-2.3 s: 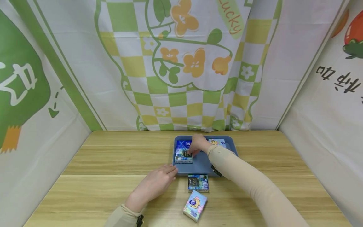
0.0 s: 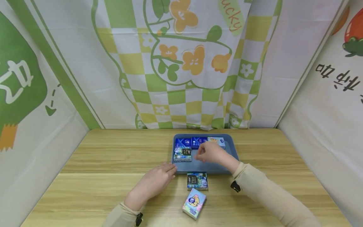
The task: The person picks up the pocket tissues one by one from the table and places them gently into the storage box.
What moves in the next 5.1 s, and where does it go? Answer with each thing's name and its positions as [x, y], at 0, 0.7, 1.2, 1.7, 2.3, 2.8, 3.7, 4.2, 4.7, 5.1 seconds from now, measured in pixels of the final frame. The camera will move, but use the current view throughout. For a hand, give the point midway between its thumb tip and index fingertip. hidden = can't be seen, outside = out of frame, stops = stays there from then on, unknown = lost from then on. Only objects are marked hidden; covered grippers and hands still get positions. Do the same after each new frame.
right hand: [191, 157] [195, 169] [200, 174] [200, 180] [199, 183] [198, 182] [201, 185] [197, 197] stops

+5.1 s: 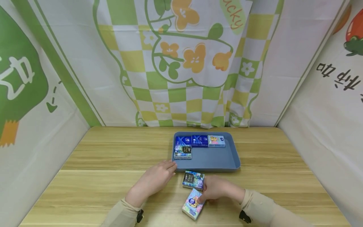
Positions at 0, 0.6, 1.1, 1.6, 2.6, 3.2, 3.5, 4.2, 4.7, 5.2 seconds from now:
light blue cartoon tissue pack: [194, 204] [193, 205] [195, 204] [196, 201] [201, 184] [202, 170] [202, 164] [203, 153] [203, 150] [203, 149]
right hand: [197, 197] [196, 197] [196, 195] [197, 193] [203, 178] [204, 165] [205, 161] [206, 151] [205, 148] [204, 148]

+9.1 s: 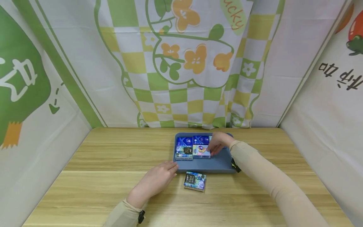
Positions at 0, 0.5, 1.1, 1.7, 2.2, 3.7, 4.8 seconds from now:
right hand: [203, 149] [203, 148] [203, 148] [205, 144] [206, 145] [201, 165] [197, 176]

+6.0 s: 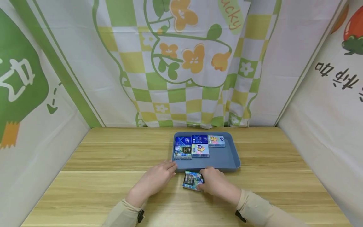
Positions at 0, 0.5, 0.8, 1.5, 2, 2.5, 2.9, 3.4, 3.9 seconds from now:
blue-green floral tissue pack with black label: [193, 181] [193, 182] [193, 183] [193, 184] [195, 181] [198, 175] [202, 169] [208, 163] [213, 157]
right hand: [193, 181] [193, 179] [193, 181] [192, 181] [194, 178] [197, 170] [201, 163] [207, 157] [213, 153]

